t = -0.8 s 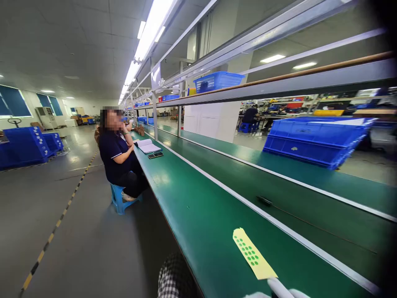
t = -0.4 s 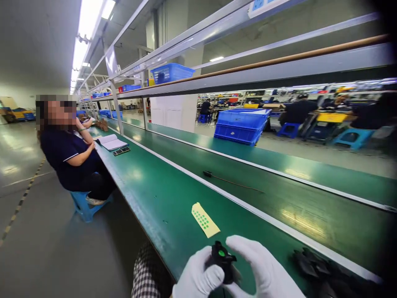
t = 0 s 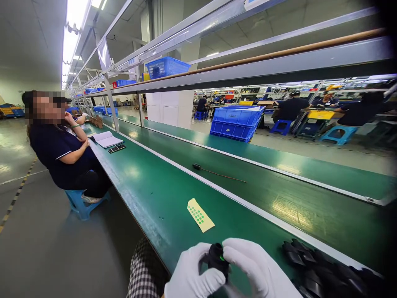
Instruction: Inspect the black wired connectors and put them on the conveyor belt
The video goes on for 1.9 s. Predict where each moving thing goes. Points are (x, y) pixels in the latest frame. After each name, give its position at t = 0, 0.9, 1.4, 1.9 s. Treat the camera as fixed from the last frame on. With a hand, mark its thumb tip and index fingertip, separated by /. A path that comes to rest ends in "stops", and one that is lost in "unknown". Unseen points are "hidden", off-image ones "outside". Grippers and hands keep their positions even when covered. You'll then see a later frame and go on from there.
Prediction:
black wired connector: (216, 261) (223, 260) (221, 247) (223, 253)
left hand: (229, 274)/(226, 257) (214, 254)/(229, 261) (210, 239)/(227, 253) (227, 260)/(233, 253)

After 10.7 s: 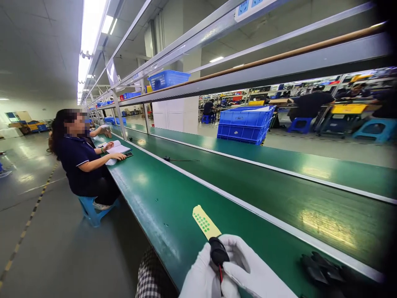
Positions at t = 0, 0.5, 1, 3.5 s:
black wired connector: (218, 252) (220, 250) (230, 264) (246, 188)
left hand: (208, 238)/(236, 255) (222, 262)/(225, 255) (238, 282)/(224, 247) unknown
right hand: (222, 260)/(215, 245) (231, 272)/(224, 233) (234, 271)/(226, 245) outside/(301, 288)

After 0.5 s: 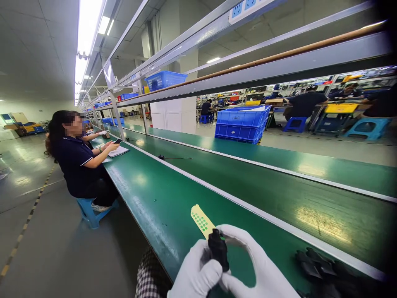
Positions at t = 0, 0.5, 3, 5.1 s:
black wired connector: (218, 249) (228, 263) (244, 187) (244, 187)
black wired connector: hidden hidden (303, 287) (226, 245)
left hand: (220, 261)/(223, 254) (235, 280)/(221, 246) unknown
right hand: (229, 270)/(221, 232) (231, 269)/(223, 244) outside/(297, 285) (229, 257)/(226, 241)

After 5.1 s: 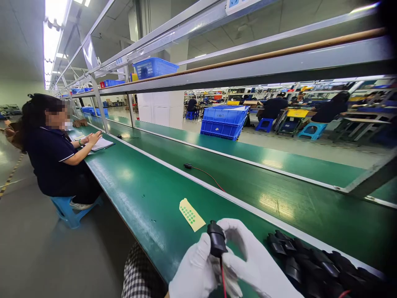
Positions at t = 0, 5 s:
black wired connector: (216, 238) (185, 167)
left hand: (204, 231)/(229, 251) (214, 245)/(221, 251)
right hand: (220, 250)/(217, 234) (305, 245)/(297, 222)

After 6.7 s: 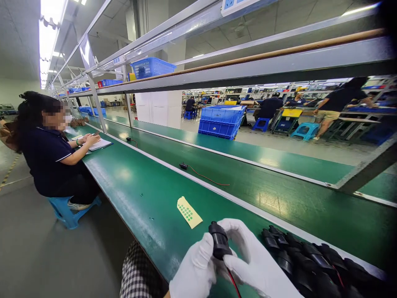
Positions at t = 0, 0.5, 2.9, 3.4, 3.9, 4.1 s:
black wired connector: (220, 241) (219, 254) (312, 203) stops
black wired connector: hidden hidden hidden outside outside (273, 270)
right hand: (224, 253)/(216, 232) (221, 268)/(217, 231) (314, 213)/(316, 208) outside outside/(382, 282) (290, 287)/(261, 249)

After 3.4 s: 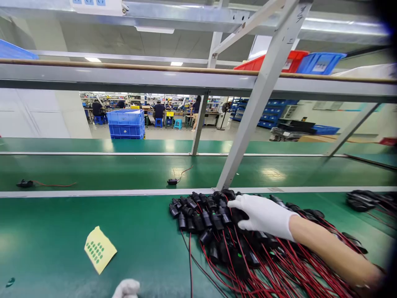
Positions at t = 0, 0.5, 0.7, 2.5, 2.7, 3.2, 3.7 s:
black wired connector: (238, 214) (218, 212) (169, 252) (142, 266) (140, 276) (150, 267) (142, 271)
right hand: (240, 218)/(228, 207) (217, 219)/(205, 207) (179, 255)/(159, 242) (153, 275)/(142, 258) (152, 287)/(140, 249) (153, 275)/(143, 256) (148, 259)/(135, 254)

